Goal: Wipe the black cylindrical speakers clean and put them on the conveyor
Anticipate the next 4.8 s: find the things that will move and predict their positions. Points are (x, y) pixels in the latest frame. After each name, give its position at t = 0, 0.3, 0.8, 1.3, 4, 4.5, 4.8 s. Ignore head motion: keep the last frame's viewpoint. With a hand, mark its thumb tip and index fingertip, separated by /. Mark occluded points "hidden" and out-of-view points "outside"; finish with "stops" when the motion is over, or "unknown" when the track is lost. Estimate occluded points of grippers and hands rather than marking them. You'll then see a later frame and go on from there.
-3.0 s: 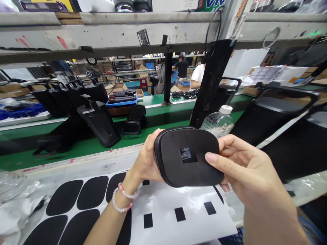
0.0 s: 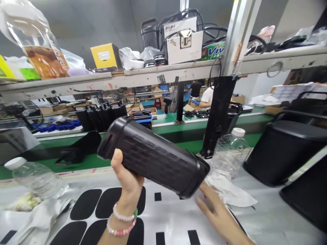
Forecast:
black cylindrical Merkury speaker: (154, 157) (173, 163) (179, 176) (176, 178) stops
white wiping cloth: (229, 190) (229, 190) (229, 190) (229, 190) hidden hidden (142, 173)
clear plastic bottle with white cap: (228, 154) (228, 154) (228, 154) (228, 154) hidden hidden (216, 150)
left hand: (114, 149)/(128, 137) (128, 156)/(121, 131) (136, 163)/(141, 164) (134, 166)/(141, 171) (141, 170)/(143, 166) (141, 171)/(144, 166) (142, 173)/(146, 169)
right hand: (196, 197)/(191, 183) (231, 169)/(210, 168) (226, 162)/(226, 171) (211, 164)/(216, 175) unknown

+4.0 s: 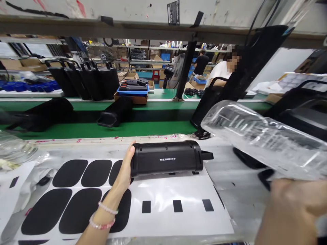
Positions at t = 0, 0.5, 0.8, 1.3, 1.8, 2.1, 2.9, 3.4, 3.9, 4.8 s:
white wiping cloth: hidden hidden (138, 153) (152, 171) (146, 150) (172, 186) (156, 159) (176, 179) (154, 173) (157, 169)

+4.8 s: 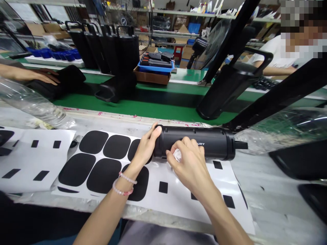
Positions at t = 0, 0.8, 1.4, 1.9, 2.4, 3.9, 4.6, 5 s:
black cylindrical Merkury speaker: (194, 143) (194, 143) (194, 143) (194, 141) (194, 143) (197, 146) (203, 149) (207, 146)
white wiping cloth: (177, 155) (176, 154) (184, 137) (182, 143) (246, 191) (222, 150) (246, 148) (195, 166)
left hand: (159, 127)/(159, 122) (158, 126)/(159, 122) (158, 126)/(159, 122) (159, 126)/(159, 122) (158, 127)/(158, 122) (170, 158)/(162, 122) (173, 171)/(168, 127) (178, 171)/(171, 129)
right hand: (169, 149)/(171, 155) (167, 149)/(170, 154) (184, 151)/(175, 140) (174, 159)/(171, 146) (269, 179)/(254, 179) (247, 147)/(242, 136) (244, 154)/(247, 140) (178, 173)/(174, 154)

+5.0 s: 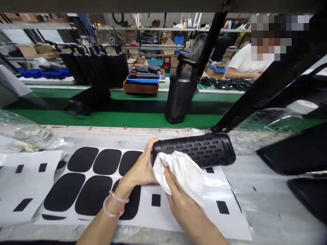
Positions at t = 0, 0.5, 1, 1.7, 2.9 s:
black cylindrical Merkury speaker: (192, 152) (192, 151) (192, 154) (195, 159) (194, 160)
white wiping cloth: (181, 174) (173, 152) (241, 209) hidden (263, 170)
left hand: (167, 180)/(157, 138) (166, 177)/(159, 141) (165, 174)/(160, 139) (168, 182)/(157, 139) (164, 173)/(161, 141)
right hand: (167, 183)/(159, 164) (166, 176)/(156, 156) (243, 172)/(240, 171) unknown

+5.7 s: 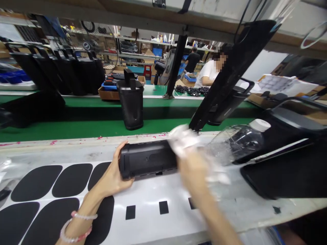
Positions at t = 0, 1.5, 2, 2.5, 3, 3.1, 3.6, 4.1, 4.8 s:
black cylindrical Merkury speaker: (155, 159) (157, 156) (159, 158) (166, 162) (165, 163) (168, 161) (162, 159) (168, 167) (167, 166)
white wiping cloth: hidden (124, 177) (213, 153) (219, 161) (187, 159) (152, 170) (195, 150) (194, 147) (189, 152)
left hand: (131, 175)/(125, 142) (130, 163)/(122, 142) (134, 175)/(124, 142) (138, 182)/(126, 143) (139, 184)/(130, 146) (138, 181)/(130, 147) (138, 181)/(136, 160) (143, 197)/(133, 148) (141, 191)/(138, 150)

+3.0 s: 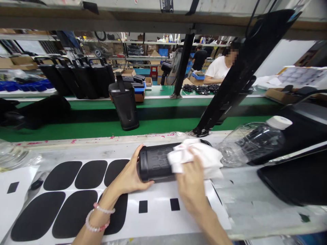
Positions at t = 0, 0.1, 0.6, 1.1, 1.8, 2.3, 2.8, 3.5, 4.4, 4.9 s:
black cylindrical Merkury speaker: (174, 161) (177, 159) (172, 157) (177, 165) (176, 164) (181, 159) (182, 162) (182, 160) (182, 159) (179, 161)
white wiping cloth: (197, 157) (162, 167) (205, 148) (204, 145) (198, 150) (179, 161) (166, 168) (165, 186) (163, 184) (175, 182)
left hand: (150, 180)/(140, 144) (149, 177)/(140, 145) (149, 177)/(146, 157) (154, 193)/(143, 146) (152, 187)/(147, 148) (153, 180)/(146, 144) (152, 181)/(149, 148) (153, 185)/(149, 148) (153, 184)/(149, 148) (150, 180)/(151, 155)
right hand: (176, 171)/(170, 157) (153, 183)/(147, 165) (211, 140)/(204, 133) (209, 149)/(203, 140) (197, 154)/(193, 141) (166, 174)/(159, 155) (159, 187)/(149, 167) (171, 179)/(160, 171) (164, 188)/(158, 171) (188, 178)/(179, 170)

